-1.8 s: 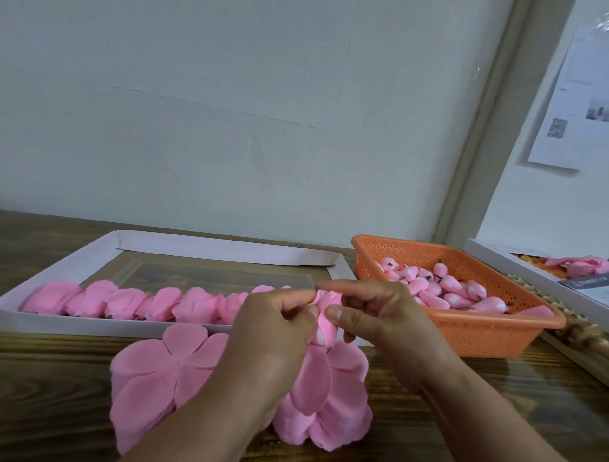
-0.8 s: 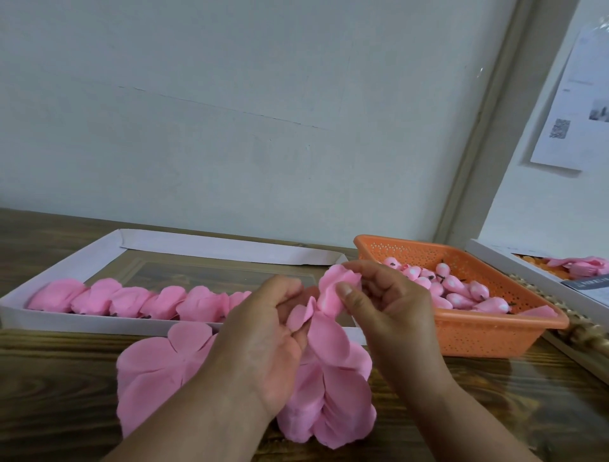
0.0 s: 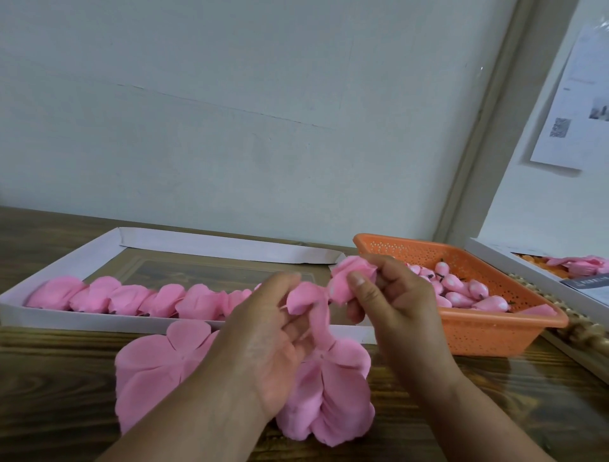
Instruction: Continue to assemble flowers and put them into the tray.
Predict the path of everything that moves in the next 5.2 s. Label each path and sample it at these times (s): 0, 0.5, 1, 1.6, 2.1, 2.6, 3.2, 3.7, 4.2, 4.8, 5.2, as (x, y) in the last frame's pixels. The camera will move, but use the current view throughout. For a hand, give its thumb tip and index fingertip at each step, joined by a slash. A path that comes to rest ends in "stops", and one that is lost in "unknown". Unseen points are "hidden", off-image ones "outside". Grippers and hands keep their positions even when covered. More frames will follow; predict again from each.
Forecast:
pink fabric rosebud on a short stem: (348, 279) (363, 269) (345, 292) (340, 302) (334, 312) (332, 311) (338, 318) (337, 323) (331, 322) (345, 332) (334, 330)
left hand: (310, 285)/(316, 296) (296, 279)/(334, 316) (312, 285)/(326, 308) (326, 261)/(346, 305) (325, 286)/(346, 311) (320, 304)/(329, 330) (323, 278)/(334, 312) (330, 321)/(338, 323) (320, 310)/(333, 330) (337, 329)/(359, 342) (342, 327)/(352, 346)
right hand: (349, 275)/(338, 271) (364, 262)/(355, 256) (352, 290)/(335, 280) (345, 302)/(335, 297) (341, 303)/(334, 297) (336, 307)/(335, 301) (336, 307)/(346, 303) (331, 306)/(343, 307) (339, 303)/(336, 311) (349, 311)/(349, 311) (336, 309)/(338, 313)

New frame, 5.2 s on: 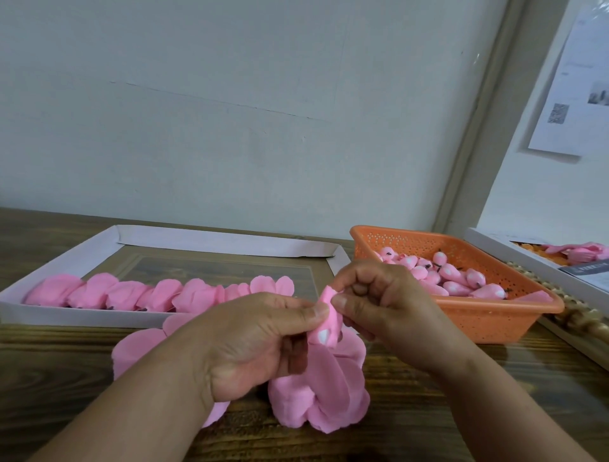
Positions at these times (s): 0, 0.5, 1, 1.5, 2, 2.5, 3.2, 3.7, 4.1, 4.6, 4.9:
pink fabric rosebud on a short stem: (326, 319) (307, 286) (319, 286) (318, 283) (318, 287) (325, 287) (323, 286) (313, 260) (318, 269) (326, 285) (333, 300)
left hand: (333, 315)/(344, 333) (310, 277)/(325, 281) (323, 308)/(336, 295) (330, 308)/(339, 290) (329, 295)/(343, 288) (328, 274)/(348, 299) (336, 293)/(347, 287) (319, 275)/(338, 266) (323, 283)/(347, 270) (331, 294)/(356, 288) (335, 307)/(360, 290)
right hand: (329, 299)/(330, 303) (343, 309)/(316, 253) (312, 309)/(311, 303) (321, 289)/(327, 289) (323, 284)/(326, 290) (332, 282)/(330, 291) (328, 282)/(324, 286) (337, 275)/(351, 277) (329, 279)/(328, 246) (333, 278)/(326, 271) (334, 272)/(344, 293)

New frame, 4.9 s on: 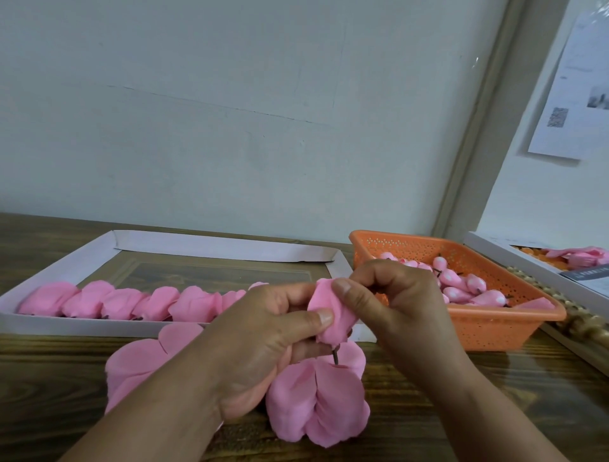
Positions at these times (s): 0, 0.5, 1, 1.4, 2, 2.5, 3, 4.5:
pink fabric rosebud on a short stem: (332, 311) (324, 304) (328, 310) (303, 288) (309, 276) (280, 283) (282, 287) (337, 324)
left hand: (333, 318)/(359, 301) (327, 312)/(352, 295) (329, 318)/(354, 304) (313, 293)/(326, 275) (316, 280)/(342, 278) (308, 267)/(339, 265) (315, 269)/(351, 280) (368, 354)/(365, 284)
right hand: (332, 283)/(343, 304) (338, 295)/(337, 302) (338, 296)/(337, 272) (304, 316)/(308, 271) (313, 297)/(311, 278) (290, 314)/(279, 293) (281, 326)/(289, 302) (325, 361)/(317, 310)

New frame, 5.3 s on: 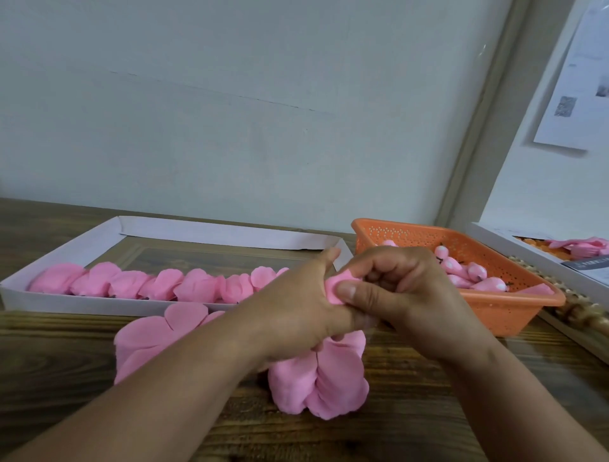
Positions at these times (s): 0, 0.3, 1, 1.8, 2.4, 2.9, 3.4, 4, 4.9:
pink fabric rosebud on a short stem: (341, 288) (372, 256) (373, 262) (371, 264) (372, 262) (370, 265) (373, 260) (359, 272) (339, 287)
pink five-lobed fabric petal layer: (317, 351) (317, 351) (317, 351) (314, 334) (313, 333) (312, 332) (325, 314) (312, 302) (313, 297)
left hand: (380, 318)/(355, 256) (344, 284)/(330, 254) (305, 302)/(320, 303) (301, 311)/(301, 314) (295, 308)/(300, 310) (311, 290)/(325, 283) (323, 277)/(320, 284) (307, 260)/(312, 277) (321, 277)/(322, 276)
right hand: (338, 288)/(336, 289) (378, 247)/(379, 254) (381, 253)/(383, 261) (377, 255)/(379, 261) (381, 252)/(383, 261) (379, 254)/(382, 262) (383, 248)/(385, 260) (371, 262)/(363, 268) (345, 284)/(342, 287)

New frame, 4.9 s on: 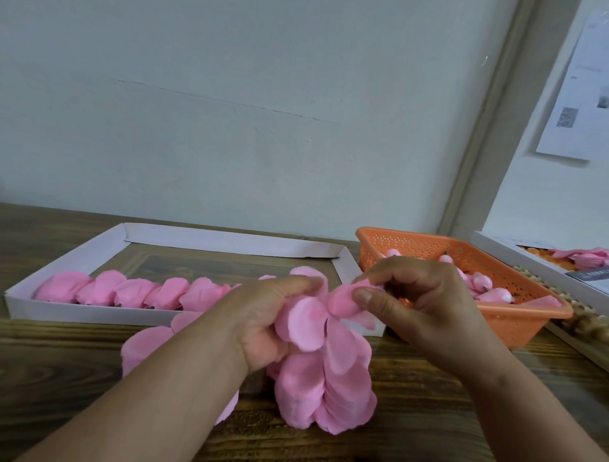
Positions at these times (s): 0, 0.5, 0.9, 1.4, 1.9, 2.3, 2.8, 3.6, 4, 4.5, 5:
pink fabric rosebud on a short stem: (348, 299) (350, 287) (356, 272) (337, 279) (326, 295) (338, 286) (333, 292) (345, 294) (343, 308) (332, 307) (340, 299)
pink five-lobed fabric petal layer: (326, 312) (330, 298) (334, 281) (325, 296) (320, 308) (327, 306) (323, 309) (333, 313) (326, 322) (323, 321) (329, 310)
left hand: (329, 288)/(330, 287) (322, 254)/(334, 269) (302, 241)/(331, 257) (335, 258)/(364, 266) (318, 280)/(330, 289) (336, 291)/(354, 292) (331, 285)/(347, 278) (343, 294)/(348, 286) (344, 305)/(350, 298) (339, 306)/(348, 303) (339, 304)/(358, 301)
right hand: (355, 297)/(352, 300) (353, 286)/(353, 293) (366, 265)/(366, 274) (340, 278)/(346, 288) (327, 293)/(328, 302) (340, 283)/(346, 297) (336, 288)/(341, 299) (348, 282)/(355, 294) (359, 294)/(353, 303) (333, 301)/(335, 304) (344, 293)/(345, 300)

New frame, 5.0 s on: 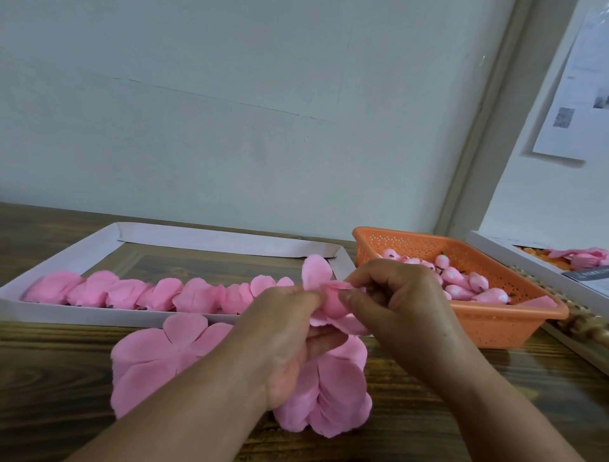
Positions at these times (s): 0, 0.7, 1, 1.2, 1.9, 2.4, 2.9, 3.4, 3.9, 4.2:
pink five-lobed fabric petal layer: (324, 311) (321, 314) (322, 323) (325, 322) (325, 311) (338, 323) (332, 324) (323, 315) (326, 310) (318, 319)
left hand: (334, 305)/(353, 302) (329, 306)/(346, 311) (333, 301)/(351, 307) (341, 292)/(362, 299) (316, 304)/(334, 308) (332, 263)/(340, 306) (316, 264)/(337, 286) (327, 290)/(353, 276) (319, 283)/(336, 295) (325, 285)/(339, 283)
right hand: (339, 294)/(339, 301) (335, 300)/(331, 305) (337, 306)/(324, 266) (337, 300)/(338, 304) (349, 293)/(341, 298) (345, 291)/(334, 296) (343, 294)/(337, 301) (345, 298)/(332, 304) (344, 297)/(338, 300) (333, 306)/(322, 307)

